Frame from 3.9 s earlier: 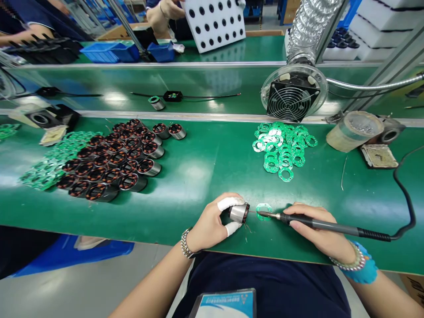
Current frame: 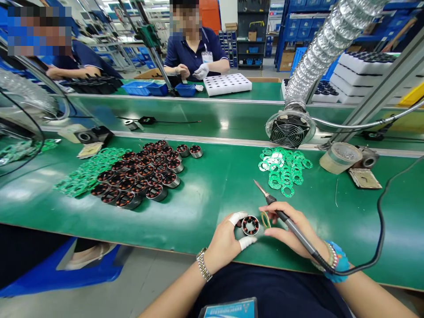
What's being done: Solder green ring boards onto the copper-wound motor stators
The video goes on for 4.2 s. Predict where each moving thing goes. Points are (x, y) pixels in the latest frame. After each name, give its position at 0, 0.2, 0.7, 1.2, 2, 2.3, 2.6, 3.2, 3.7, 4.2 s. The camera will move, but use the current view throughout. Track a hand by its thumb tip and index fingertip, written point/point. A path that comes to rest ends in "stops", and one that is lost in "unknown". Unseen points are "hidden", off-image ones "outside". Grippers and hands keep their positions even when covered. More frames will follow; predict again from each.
soldering iron: (294, 230) (269, 230) (266, 220) (285, 226) (278, 232) (279, 230) (273, 231) (271, 232) (271, 232) (258, 235)
green ring board: (266, 221) (251, 226) (250, 225) (249, 226) (249, 226) (249, 226) (249, 227) (250, 228) (251, 228) (244, 230)
left hand: (255, 239)/(249, 216) (253, 237)/(245, 215) (252, 239)/(248, 221) (249, 236)/(250, 230) (249, 238)/(243, 213) (250, 238)/(246, 218) (251, 238)/(248, 218) (239, 233)/(243, 226) (247, 226)/(244, 227) (245, 228)/(242, 228)
right hand: (265, 231)/(263, 211) (251, 240)/(246, 218) (250, 238)/(245, 219) (270, 223)/(262, 216) (268, 228)/(258, 219) (268, 227)/(259, 217) (263, 227)/(253, 220) (255, 235)/(249, 220) (255, 235)/(249, 220) (249, 227)/(238, 223)

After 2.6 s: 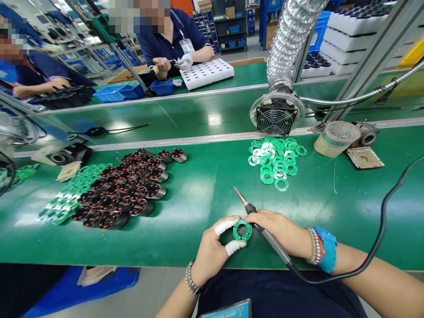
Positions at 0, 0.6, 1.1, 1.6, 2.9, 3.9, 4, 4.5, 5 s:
soldering iron: (266, 234) (263, 236) (262, 238) (248, 243) (282, 240) (263, 244) (258, 244) (265, 241) (291, 250)
copper-wound motor stator: (242, 231) (240, 234) (240, 236) (232, 239) (239, 234) (242, 238) (240, 239) (240, 238) (243, 236)
green ring board: (242, 231) (240, 233) (240, 235) (232, 239) (239, 232) (242, 236) (240, 238) (240, 237) (243, 235)
left hand: (244, 243)/(240, 222) (231, 240)/(236, 231) (237, 233)/(235, 233) (234, 236)/(232, 235) (234, 234)/(231, 235) (242, 241)/(236, 242) (242, 242)/(236, 241) (239, 241)/(237, 244) (238, 240)/(236, 244)
right hand: (256, 230)/(244, 225) (247, 241)/(239, 226) (246, 241)/(237, 227) (239, 235)/(226, 233) (262, 240)/(253, 237) (247, 240)/(237, 230) (243, 237)/(232, 233) (249, 235)/(239, 230) (269, 248)/(257, 246)

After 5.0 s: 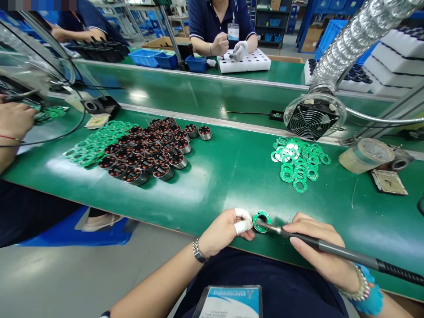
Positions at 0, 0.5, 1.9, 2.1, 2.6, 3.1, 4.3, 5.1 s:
soldering iron: (319, 245) (319, 244) (288, 236) (287, 236) (283, 232) (300, 242) (295, 234) (292, 230)
left hand: (257, 225)/(252, 228) (257, 224)/(252, 228) (251, 226)/(256, 222) (258, 231)/(261, 230) (265, 225)/(258, 225) (261, 222)/(256, 223) (260, 222)/(256, 222) (250, 229)/(259, 224)
right hand: (293, 238)/(283, 233) (293, 238)/(281, 232) (271, 229)/(267, 218) (271, 229)/(267, 218) (268, 220)/(259, 217) (279, 230)/(272, 225) (275, 232)/(275, 214) (271, 227)/(270, 212)

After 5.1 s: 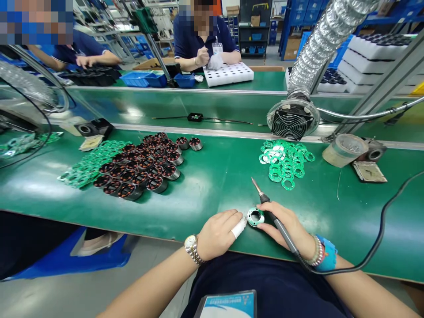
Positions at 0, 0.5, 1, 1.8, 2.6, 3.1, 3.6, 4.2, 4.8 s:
left hand: (240, 229)/(249, 224) (247, 224)/(248, 223) (246, 219)/(245, 224) (244, 219)/(247, 223) (245, 218)/(244, 226) (246, 217)/(246, 220) (252, 213)/(247, 204) (243, 219)/(248, 216) (248, 215)/(248, 220)

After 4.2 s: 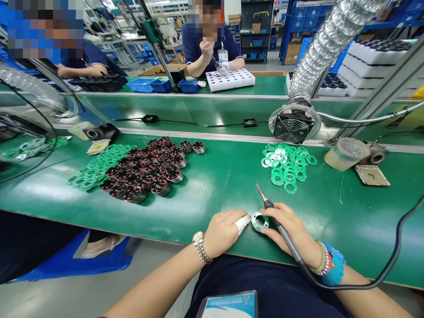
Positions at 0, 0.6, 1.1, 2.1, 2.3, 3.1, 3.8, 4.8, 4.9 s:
soldering iron: (282, 230) (281, 228) (282, 228) (281, 228) (281, 228) (299, 195) (293, 204) (284, 242) (292, 237)
copper-wound motor stator: (260, 223) (259, 221) (261, 221) (263, 221) (263, 221) (248, 115) (220, 132) stops
green ring board: (260, 221) (259, 219) (261, 219) (263, 219) (263, 219) (249, 113) (220, 130) stops
copper-wound motor stator: (198, 148) (198, 148) (198, 148) (198, 148) (198, 148) (198, 148) (199, 149) (254, 231) (256, 234)
green ring board: (290, 187) (290, 187) (290, 187) (290, 187) (290, 187) (292, 186) (283, 192) hidden hidden
left hand: (246, 222)/(251, 219) (251, 218)/(251, 223) (251, 218)/(251, 219) (245, 229)/(256, 221) (245, 231)/(257, 222) (249, 140)/(243, 132) (204, 153)/(207, 148) (261, 245)/(259, 223) (262, 250)/(262, 227)
right hand: (265, 229)/(261, 214) (264, 228)/(261, 215) (264, 228)/(261, 214) (265, 228)/(262, 215) (265, 229)/(262, 216) (291, 192)/(289, 181) (288, 199)/(279, 189) (269, 231)/(264, 224) (275, 228)/(271, 220)

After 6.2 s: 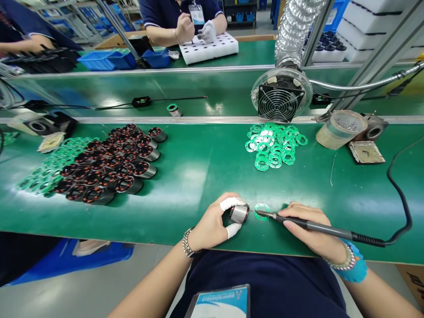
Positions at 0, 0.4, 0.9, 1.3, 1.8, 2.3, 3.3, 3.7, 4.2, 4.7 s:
soldering iron: (313, 226) (313, 226) (318, 225) (384, 185) (342, 215) (296, 219) (294, 214) (269, 210) (259, 214) (277, 211)
green ring board: (262, 212) (262, 212) (262, 212) (262, 212) (274, 202) (267, 205) (264, 212) (249, 205) (243, 214) (245, 213)
left hand: (238, 223)/(245, 207) (238, 223)/(246, 207) (238, 223)/(246, 207) (236, 222)/(246, 206) (249, 226)/(246, 204) (247, 229)/(242, 203) (248, 226)/(243, 204) (248, 227)/(243, 205) (243, 226)/(240, 208) (241, 225)/(245, 219)
right hand: (286, 220)/(278, 218) (285, 220)/(278, 218) (290, 219)/(282, 216) (340, 179)/(335, 170) (311, 199)/(308, 186) (272, 207)/(271, 194) (268, 226)/(270, 197) (246, 216)/(248, 194) (239, 232)/(235, 209) (254, 211)/(253, 195)

